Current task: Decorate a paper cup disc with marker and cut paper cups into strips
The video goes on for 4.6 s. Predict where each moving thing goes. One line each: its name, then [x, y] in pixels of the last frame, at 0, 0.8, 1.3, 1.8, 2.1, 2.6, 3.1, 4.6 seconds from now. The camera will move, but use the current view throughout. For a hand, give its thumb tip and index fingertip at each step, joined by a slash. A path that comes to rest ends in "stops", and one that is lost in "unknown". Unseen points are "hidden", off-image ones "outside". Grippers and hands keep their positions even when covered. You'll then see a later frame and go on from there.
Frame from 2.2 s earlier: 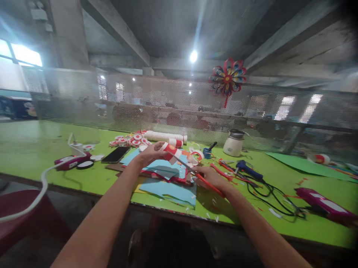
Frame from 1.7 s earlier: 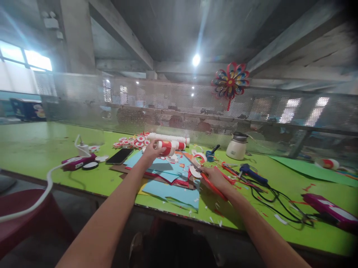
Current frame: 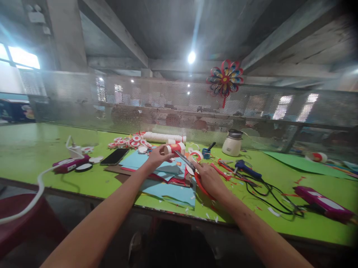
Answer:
left hand: [175, 155]/[173, 146] [172, 153]/[173, 147] [173, 153]/[173, 147] [172, 152]/[173, 148] stops
right hand: [199, 172]/[192, 161] [197, 173]/[191, 161] [197, 172]/[191, 161] [196, 173]/[190, 162] [195, 174]/[189, 162] [193, 174]/[187, 164] [193, 173]/[187, 168] [192, 176]/[187, 174]

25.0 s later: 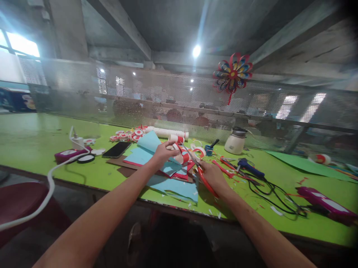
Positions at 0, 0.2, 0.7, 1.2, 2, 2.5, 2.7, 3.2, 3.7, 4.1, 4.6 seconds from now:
round paper cup base: [175, 147] [175, 145] [167, 138] [172, 141] [175, 144] [175, 145] [174, 144] [175, 143] [175, 146] stops
left hand: [180, 152]/[177, 143] [176, 145]/[175, 142] [165, 137]/[165, 134] [173, 142]/[172, 136] [177, 148]/[177, 136] [175, 146]/[176, 137] [176, 148]/[176, 138] [174, 145]/[175, 136] [177, 148]/[177, 138] [178, 150]/[179, 145] [178, 150]/[179, 146]
right hand: [199, 169]/[196, 165] [197, 169]/[195, 163] [197, 167]/[195, 161] [196, 169]/[193, 157] [195, 171]/[191, 161] [197, 169]/[191, 159] [196, 169]/[192, 159] [195, 171]/[191, 160] [194, 171]/[192, 159] [194, 171]/[191, 163] [195, 171]/[191, 165]

